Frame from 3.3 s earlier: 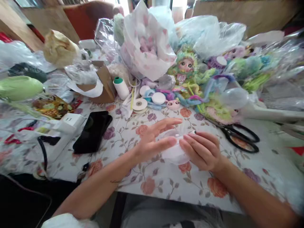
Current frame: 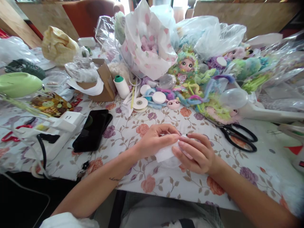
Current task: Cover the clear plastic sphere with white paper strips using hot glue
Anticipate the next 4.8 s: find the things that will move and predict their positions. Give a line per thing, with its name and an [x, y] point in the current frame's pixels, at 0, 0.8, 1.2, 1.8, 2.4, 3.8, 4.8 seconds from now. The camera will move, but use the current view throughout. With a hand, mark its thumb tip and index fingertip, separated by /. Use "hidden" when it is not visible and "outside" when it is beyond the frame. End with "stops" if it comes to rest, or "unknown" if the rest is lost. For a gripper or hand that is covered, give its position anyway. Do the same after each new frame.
clear plastic sphere with white paper strip: [171, 151] [171, 149] [171, 148] [175, 147] [173, 146] [176, 135] [177, 138]
left hand: [179, 136]/[180, 139] [181, 132]/[182, 139] [180, 130]/[183, 136] [176, 133]/[188, 127] [178, 131]/[187, 128] [183, 155]/[181, 119] [180, 159]/[182, 121]
right hand: [177, 147]/[174, 154] [175, 146]/[173, 151] [175, 146]/[173, 150] [177, 148]/[174, 137] [178, 148]/[176, 133] [172, 148]/[179, 127] [177, 147]/[182, 127]

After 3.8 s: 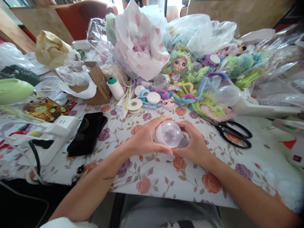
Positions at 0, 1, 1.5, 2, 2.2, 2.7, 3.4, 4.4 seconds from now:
left hand: [175, 156]/[174, 119] [174, 159]/[175, 121] [174, 157]/[175, 120] [177, 157]/[176, 122] [178, 155]/[176, 119] [181, 158]/[179, 122] [181, 156]/[176, 121] [179, 149]/[170, 120]
right hand: [166, 148]/[172, 127] [171, 147]/[174, 126] [170, 148]/[174, 126] [171, 148]/[174, 126] [171, 148]/[179, 124] [170, 154]/[176, 123] [170, 155]/[178, 128] [168, 147]/[175, 127]

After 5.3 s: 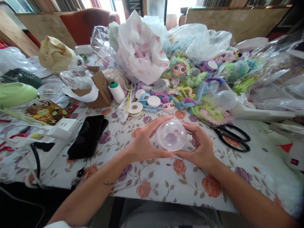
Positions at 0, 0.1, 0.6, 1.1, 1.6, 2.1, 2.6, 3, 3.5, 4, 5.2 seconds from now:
clear plastic sphere with white paper strip: [171, 135] [171, 136] [172, 133] [173, 131] [173, 132] [175, 130] [176, 130] [179, 131] [177, 132] [172, 135] [158, 124]
left hand: [175, 160]/[175, 117] [175, 161]/[175, 118] [178, 152]/[170, 118] [177, 153]/[156, 113] [178, 157]/[161, 118] [171, 138]/[167, 118] [172, 138]/[167, 119] [165, 129]/[169, 122] [164, 127]/[164, 123] [173, 135]/[173, 125] [158, 118]/[161, 117]
right hand: [171, 150]/[180, 126] [171, 152]/[180, 127] [171, 150]/[178, 127] [172, 147]/[182, 126] [174, 147]/[174, 122] [189, 129]/[171, 129] [189, 122]/[167, 129] [188, 120]/[171, 137] [189, 120]/[170, 138] [177, 127]/[174, 135] [170, 146]/[162, 140]

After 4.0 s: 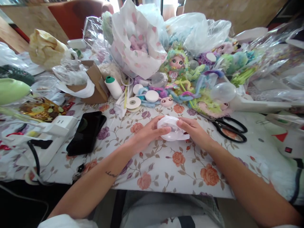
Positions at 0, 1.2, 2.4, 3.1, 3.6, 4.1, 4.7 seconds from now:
clear plastic sphere with white paper strip: [171, 128] [157, 118] [151, 111] [151, 112] [146, 105] [149, 109] [149, 110]
white hot glue gun: [286, 126] [286, 126] outside [287, 131] [182, 138] [185, 140] [182, 140]
left hand: [171, 127]/[171, 119] [156, 111]/[159, 110] [147, 104]/[150, 100] [148, 106]/[150, 103] [141, 102]/[145, 97] [144, 104]/[147, 99] [146, 105]/[150, 102]
right hand: [175, 120]/[173, 129] [169, 139]/[161, 134] [276, 142]/[280, 134] [258, 139]/[265, 148] [176, 150]/[173, 147] [177, 150]/[177, 156] [176, 148]/[177, 155]

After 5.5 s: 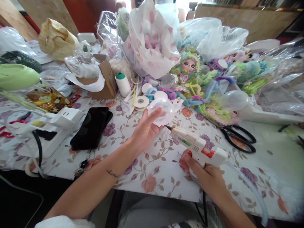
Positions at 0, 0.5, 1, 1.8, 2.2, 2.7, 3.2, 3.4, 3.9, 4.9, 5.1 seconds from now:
white hot glue gun: [197, 145] [197, 146] [198, 145] [202, 143] [204, 143] [208, 143] [212, 142] [211, 141] [215, 141] [213, 141] [210, 141]
left hand: [160, 106]/[160, 102] [162, 107]/[162, 103] [160, 106]/[158, 100] [160, 106]/[161, 102] [161, 106]/[160, 103] [162, 106]/[160, 102] [162, 107]/[163, 103] [162, 106]/[165, 104] [164, 108]/[167, 105] [164, 108]/[164, 106] [163, 108]/[164, 105]
right hand: [185, 154]/[185, 161] [183, 154]/[186, 165] [186, 154]/[186, 163] [186, 152]/[189, 165] [187, 151]/[191, 167] [190, 151]/[193, 161] [192, 149]/[195, 162] [192, 150]/[193, 159] [192, 147]/[189, 151] [191, 150]/[192, 164] [190, 150]/[190, 164]

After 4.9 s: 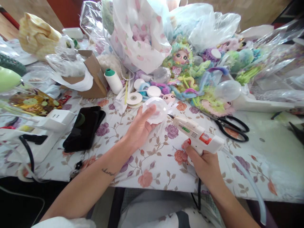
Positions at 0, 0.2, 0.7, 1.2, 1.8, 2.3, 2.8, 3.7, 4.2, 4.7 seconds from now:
clear plastic sphere with white paper strip: [155, 110] [155, 110] [154, 109] [153, 109] [150, 106] [158, 112] [164, 117] [178, 125] stops
white hot glue gun: [197, 134] [195, 134] [194, 135] [190, 137] [267, 136] outside outside stops
left hand: [155, 104]/[156, 101] [154, 103]/[156, 100] [152, 102]/[155, 100] [150, 101]/[155, 100] [143, 97]/[148, 96] [152, 103]/[159, 102] [157, 107]/[164, 110] [174, 129]/[175, 109] [177, 142]/[174, 110] [178, 139]/[174, 108]
right hand: [185, 143]/[186, 157] [184, 143]/[185, 157] [184, 144]/[185, 158] [183, 145]/[182, 156] [220, 142]/[216, 139] [279, 133]/[281, 132] [261, 141]/[263, 134] [179, 143]/[181, 112] [178, 141]/[176, 114] [179, 141]/[179, 114]

